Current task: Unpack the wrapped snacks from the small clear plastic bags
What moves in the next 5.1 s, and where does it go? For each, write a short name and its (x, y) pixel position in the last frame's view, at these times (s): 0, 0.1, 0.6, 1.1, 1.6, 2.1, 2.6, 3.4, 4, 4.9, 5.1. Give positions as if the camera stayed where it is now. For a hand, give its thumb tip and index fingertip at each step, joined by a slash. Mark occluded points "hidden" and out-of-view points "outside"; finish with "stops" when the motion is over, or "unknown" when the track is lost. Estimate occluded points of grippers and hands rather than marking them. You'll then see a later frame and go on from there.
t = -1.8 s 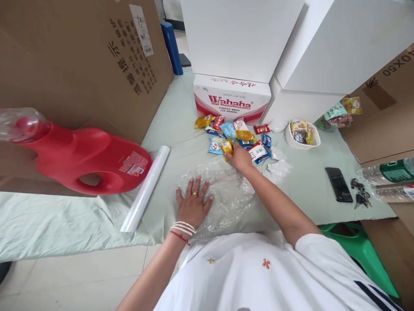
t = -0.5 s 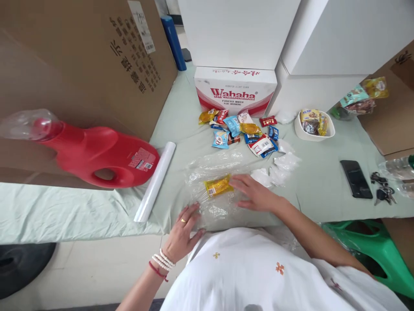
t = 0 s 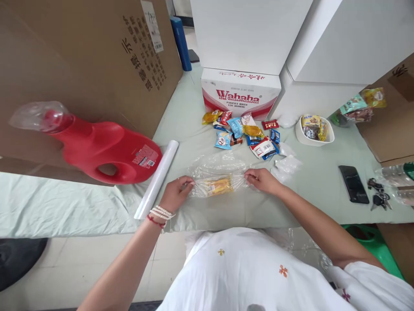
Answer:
yellow snack packet: (219, 186) (219, 186) (219, 186) (212, 181) (218, 184) (221, 181) (213, 175) (277, 146) (316, 128) stops
clear plastic wrap sheet: (219, 179) (219, 176) (213, 173) (208, 181) (218, 184) (227, 182) (213, 175) (279, 145) (316, 128) stops
clear plastic wrap sheet: hidden hidden hidden hidden (285, 150) (285, 150) (285, 150) (285, 150) (285, 148) (244, 190) (251, 189)
left hand: (194, 183)/(193, 186) (196, 180)/(195, 183) (201, 175)/(184, 155) (199, 175)/(198, 175) (206, 182)/(206, 183) (222, 193)/(226, 178) (214, 197)/(218, 185) (200, 213)/(202, 205) (200, 213)/(204, 204) (234, 189)/(230, 190) (223, 186)/(219, 188)
right hand: (247, 177)/(244, 181) (247, 178)/(245, 179) (221, 162)/(214, 147) (225, 189)/(215, 186) (226, 194)/(215, 193) (247, 179)/(244, 174) (215, 172)/(215, 173) unknown

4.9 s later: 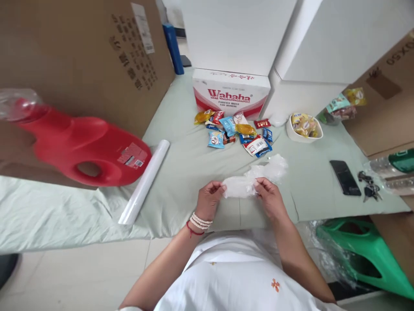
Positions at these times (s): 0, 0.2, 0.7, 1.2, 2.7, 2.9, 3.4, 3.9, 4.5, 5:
clear plastic wrap sheet: (239, 186) (246, 185) (246, 187) (236, 177) (226, 178) (224, 184) (222, 177) (220, 181) (227, 180) (226, 186)
left hand: (228, 186)/(224, 188) (216, 183)/(213, 186) (237, 191)/(237, 194) (213, 180)/(210, 183) (208, 174)/(204, 181) (213, 174)/(212, 181) (207, 169)/(208, 181) (198, 166)/(200, 175) (219, 204)/(222, 192) (198, 200)/(208, 190)
right hand: (254, 183)/(254, 186) (262, 182)/(262, 185) (249, 181)/(249, 183) (254, 181)/(253, 182) (248, 171)/(246, 176) (233, 177)/(233, 181) (242, 170)/(240, 171) (246, 176)/(248, 177) (259, 184)/(263, 185) (275, 168)/(275, 168)

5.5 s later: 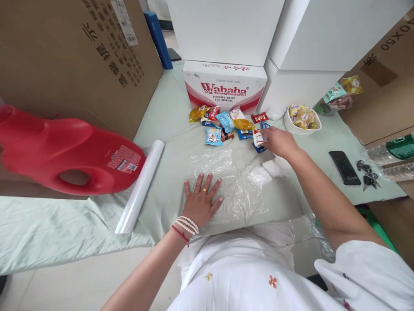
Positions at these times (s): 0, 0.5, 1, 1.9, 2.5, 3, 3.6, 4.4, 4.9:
red and white snack packet: (260, 138) (224, 180) (226, 179) (228, 178) (221, 181) (227, 175) (221, 172) (217, 175) (264, 143)
clear plastic wrap sheet: (230, 186) (230, 186) (224, 180) (215, 173) (216, 184) (228, 176) (221, 172) (217, 175) (265, 142)
clear plastic wrap sheet: hidden hidden hidden hidden (262, 174) (262, 174) (262, 174) (240, 192) (222, 206)
left hand: (219, 197)/(220, 181) (211, 213)/(208, 187) (196, 193)/(197, 196) (220, 184)/(228, 177) (196, 175)/(191, 176) (221, 177)/(229, 177) (221, 182)/(226, 174) (242, 243)/(244, 243) (203, 217)/(208, 211)
right hand: (264, 142)/(260, 132) (229, 191)/(222, 175) (252, 183)/(246, 185) (226, 163)/(219, 164) (232, 187)/(219, 188) (233, 189)/(220, 186) (223, 167)/(222, 167) (223, 180)/(213, 175) unknown

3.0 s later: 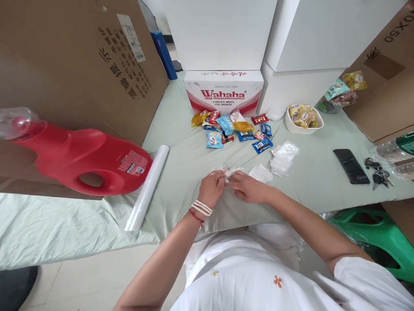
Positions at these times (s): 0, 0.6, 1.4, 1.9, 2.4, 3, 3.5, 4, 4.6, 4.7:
red and white snack packet: (228, 176) (222, 173) (218, 176) (264, 142) (311, 109) stops
clear plastic wrap sheet: (228, 176) (222, 173) (218, 176) (266, 141) (311, 109) stops
clear plastic wrap sheet: (261, 174) (261, 174) (237, 192) (220, 206) (225, 185) (223, 187) (237, 195) (229, 196) (223, 192) (224, 191)
left hand: (221, 178)/(230, 177) (222, 182)/(227, 175) (242, 242)/(244, 243) (204, 216)/(209, 211) (212, 196)/(208, 198) (224, 192)/(215, 198) (207, 187)/(207, 190) (242, 197)/(240, 207) (237, 209)/(235, 215) (242, 211)/(239, 218)
right hand: (233, 189)/(221, 186) (223, 168)/(222, 168) (223, 180)/(214, 176) unknown

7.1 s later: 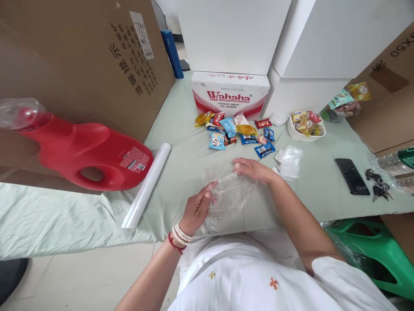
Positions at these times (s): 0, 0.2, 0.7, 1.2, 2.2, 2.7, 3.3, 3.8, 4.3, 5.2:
clear plastic wrap sheet: (228, 197) (225, 186) (228, 176) (227, 185) (227, 185) (227, 185) (227, 185) (225, 184) (220, 175) (225, 175)
pink snack packet: (240, 119) (240, 119) (240, 119) (240, 119) (225, 182) stops
small red and cream snack packet: (261, 139) (261, 139) (261, 139) (261, 139) (261, 139) (262, 139) (224, 178) (230, 183) (230, 183) (225, 182)
left hand: (210, 192)/(216, 184) (191, 178)/(199, 175) (211, 192)/(213, 177) (214, 202)/(212, 182) (206, 204)/(205, 186) (201, 204)/(204, 190) (195, 205)/(197, 189) (196, 211)/(202, 211) (199, 173)/(199, 174) (219, 174)/(223, 174)
right hand: (234, 167)/(232, 165) (239, 166)/(242, 168) (252, 164)/(251, 167) (245, 117)/(249, 121) (242, 178)/(239, 179) (258, 143)/(263, 138) (224, 183)/(222, 176) (252, 207)/(248, 208) (238, 171)/(238, 174) (235, 171)/(235, 174)

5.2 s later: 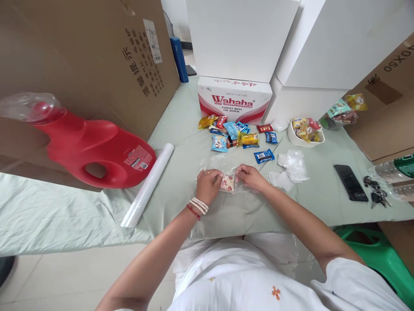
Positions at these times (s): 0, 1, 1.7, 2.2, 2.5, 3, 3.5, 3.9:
clear plastic wrap sheet: (226, 177) (221, 182) (215, 183) (212, 182) (217, 179) (225, 177) (212, 178) (218, 176)
pink snack packet: (226, 183) (223, 185) (216, 185) (214, 183) (217, 179) (220, 178) (212, 178) (218, 175)
small red and cream snack packet: (228, 183) (222, 185) (217, 185) (214, 184) (216, 180) (220, 178) (211, 179) (217, 176)
left hand: (221, 176)/(225, 176) (219, 176)/(216, 153) (195, 191)/(192, 193) (200, 182)/(197, 187) (217, 181)/(221, 181) (220, 192)/(223, 179) (208, 194)/(213, 182) (221, 183)/(221, 179)
right hand: (237, 173)/(236, 177) (226, 188)/(216, 186) (226, 190)/(211, 185) (223, 188)/(211, 189) (222, 192)/(215, 194) (238, 175)/(237, 173) (216, 174)/(214, 175) (221, 174)/(218, 182)

